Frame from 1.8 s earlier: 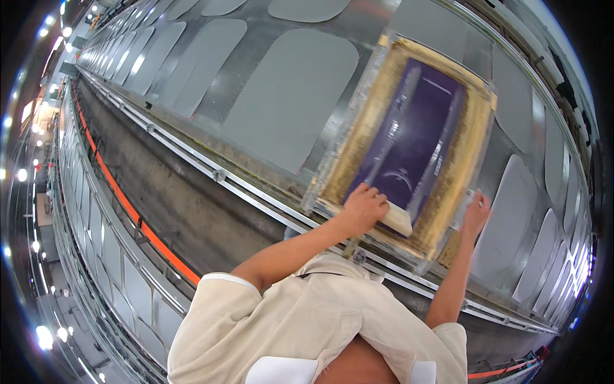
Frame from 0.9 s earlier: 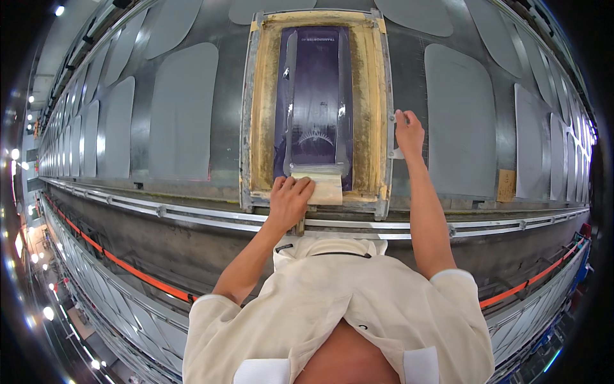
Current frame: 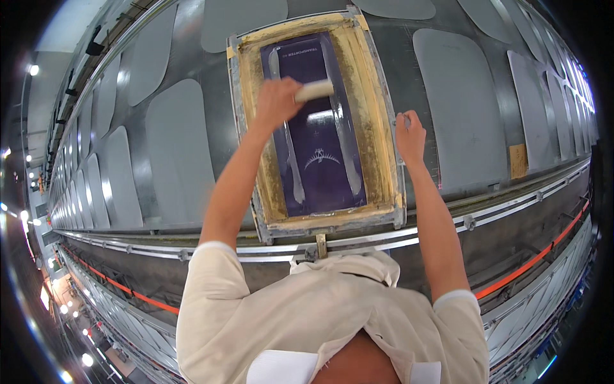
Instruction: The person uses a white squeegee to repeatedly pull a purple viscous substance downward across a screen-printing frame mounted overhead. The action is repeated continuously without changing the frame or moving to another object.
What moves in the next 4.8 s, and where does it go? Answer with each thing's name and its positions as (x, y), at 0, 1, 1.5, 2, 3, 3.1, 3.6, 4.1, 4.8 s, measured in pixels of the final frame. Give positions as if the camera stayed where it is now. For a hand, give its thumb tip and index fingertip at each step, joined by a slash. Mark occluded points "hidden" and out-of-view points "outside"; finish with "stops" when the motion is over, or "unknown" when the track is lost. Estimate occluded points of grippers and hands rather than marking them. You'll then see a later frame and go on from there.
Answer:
white squeegee: (307, 92) (308, 177) (302, 131) (289, 70) (321, 139) (325, 167) (313, 104) (306, 38) (336, 188)
left hand: (301, 103)/(301, 92) (299, 194)/(296, 186) (300, 148)/(287, 148) (291, 84)/(278, 83) (308, 148)/(311, 135) (311, 178)/(316, 164) (303, 114)/(305, 102) (296, 49)/(295, 41) (319, 200)/(323, 189)
right hand: (400, 114)/(402, 117) (394, 110)/(397, 109) (393, 113)/(397, 114) (399, 119)/(403, 121) (402, 113)/(404, 117) (402, 111)/(403, 113) (330, 98)/(328, 80) (315, 44)/(319, 38) (394, 110)/(402, 107)

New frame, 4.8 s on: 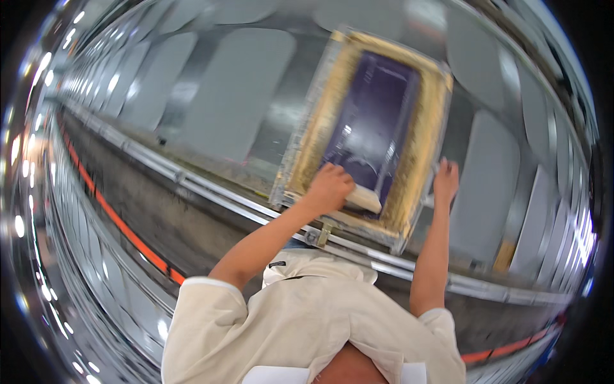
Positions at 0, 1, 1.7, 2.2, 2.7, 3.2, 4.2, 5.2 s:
wooden printing frame with purple screen: (369, 134) (361, 128) (357, 134) (357, 135) (361, 134) (362, 132) (362, 132) (268, 86)
white squeegee: (358, 196) (335, 218) (385, 70) (384, 92) (357, 181) (393, 53) (356, 193) (243, 148)
left hand: (337, 199)/(346, 192) (316, 224)/(333, 212) (373, 71)/(379, 64) (371, 93)/(374, 85) (342, 178)/(349, 171) (382, 58)/(383, 48) (339, 191)/(348, 182) (229, 157)/(238, 141)
right hand: (432, 159)/(437, 160) (435, 156)/(436, 161) (433, 169)/(433, 174) (433, 166)/(434, 170) (435, 161)/(438, 164) (399, 63)/(403, 56) (360, 202)/(368, 186) (341, 104)/(346, 108)

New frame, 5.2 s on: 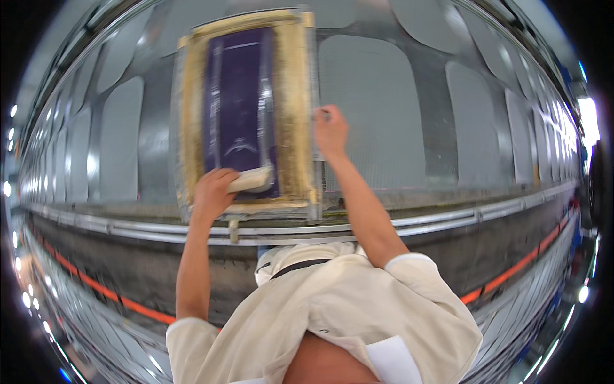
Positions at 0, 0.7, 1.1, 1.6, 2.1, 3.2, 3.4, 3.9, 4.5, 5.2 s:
white squeegee: (246, 180) (249, 185) (251, 51) (243, 135) (216, 191) (230, 189) (231, 123) (246, 22) (239, 167) (240, 159)
left hand: (235, 193)/(239, 175) (234, 195)/(244, 179) (242, 56)/(244, 50) (227, 146)/(237, 129) (203, 200)/(208, 184) (218, 196)/(223, 181) (220, 131)/(221, 119) (241, 31)/(238, 24) (229, 174)/(230, 163) (228, 163)/(229, 157)
right hand: (321, 111)/(324, 112) (328, 124)/(333, 119) (405, 231)/(409, 224) (438, 232)/(449, 231) (434, 219)/(455, 219) (445, 217)/(457, 217) (355, 117)/(364, 97) (249, 29)/(252, 20) (250, 169)/(248, 159) (254, 163)/(248, 149)

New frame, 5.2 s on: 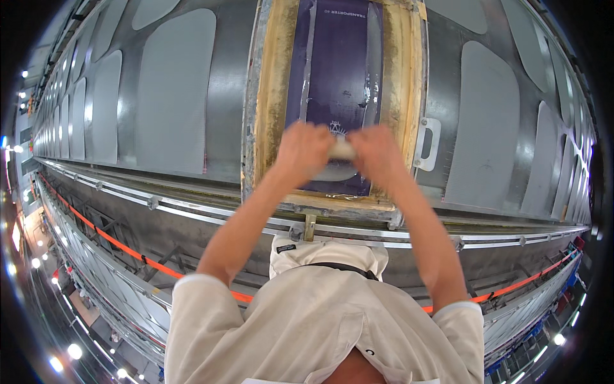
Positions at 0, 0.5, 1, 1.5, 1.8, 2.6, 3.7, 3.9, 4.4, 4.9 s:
wooden printing frame with purple screen: (336, 94) (336, 94) (336, 94) (336, 94) (345, 88) (269, 80) (276, 85) stops
white squeegee: (341, 149) (358, 25) (357, 36) (340, 170) (345, 167) (252, 200) outside (282, 25) (269, 132) outside
left hand: (325, 151)/(329, 144) (343, 31)/(341, 22) (346, 42)/(344, 35) (320, 175)/(330, 162) (326, 165)/(330, 159) (234, 207)/(242, 196) outside (265, 35)/(266, 25) (248, 135)/(250, 123) outside
right hand: (354, 156)/(351, 141) (363, 37)/(366, 24) (363, 47)/(366, 36) (415, 118)/(425, 110) (440, 101)/(440, 105) (376, 93)/(378, 98) outside (290, 37)/(296, 28) (283, 138)/(284, 124) outside

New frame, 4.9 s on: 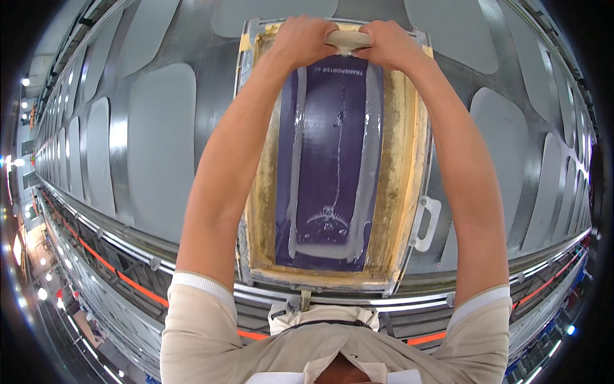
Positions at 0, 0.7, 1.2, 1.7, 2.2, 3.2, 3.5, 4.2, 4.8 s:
wooden printing frame with purple screen: (330, 154) (330, 154) (342, 155) (184, 142) (200, 141) (191, 147) stops
white squeegee: (347, 40) (339, 252) (329, 260) (182, 233) (174, 203) (169, 126) (179, 231) (181, 53) (179, 223)
left hand: (336, 52)/(332, 42) (318, 256)/(326, 247) (310, 260)/(315, 255) (178, 241)/(175, 233) (167, 208)/(168, 200) (161, 134)/(159, 129) (168, 229)/(168, 224) (173, 66)/(175, 55) (171, 222)/(170, 217)
right hand: (357, 56)/(362, 47) (404, 206)/(419, 188) (448, 173)/(449, 177) (259, 145)/(271, 146) (254, 156)/(265, 157) (179, 136)/(179, 125) (193, 239)/(183, 224) (187, 64)/(192, 50) (183, 227)/(184, 209)

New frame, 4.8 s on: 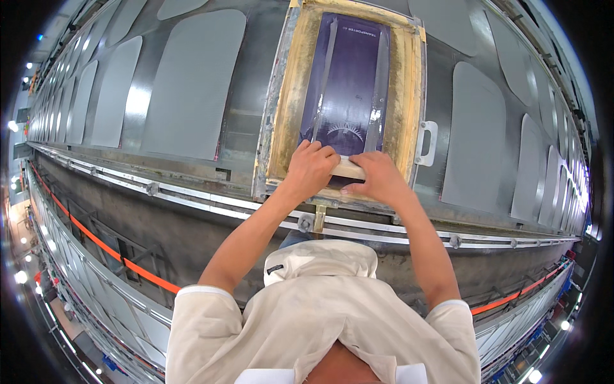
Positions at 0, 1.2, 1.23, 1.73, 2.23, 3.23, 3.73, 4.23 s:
wooden printing frame with purple screen: (345, 102) (206, 81) (205, 82) (210, 85) stops
white squeegee: (347, 169) (183, 169) (183, 168) (205, 45) (221, 8) (217, 17) (214, 29) (188, 142)
left hand: (327, 170)/(334, 162) (174, 176)/(176, 163) (175, 177)/(176, 164) (193, 53)/(198, 43) (213, 16)/(213, 11) (208, 27)/(208, 19) (205, 37)/(206, 30) (178, 150)/(180, 137)
right hand: (354, 173)/(357, 154) (278, 78)/(284, 85) (279, 78)/(285, 86) (259, 62)/(274, 54) (225, 15)/(232, 8) (222, 24)/(228, 16) (220, 36)/(225, 30) (205, 111)/(219, 96)

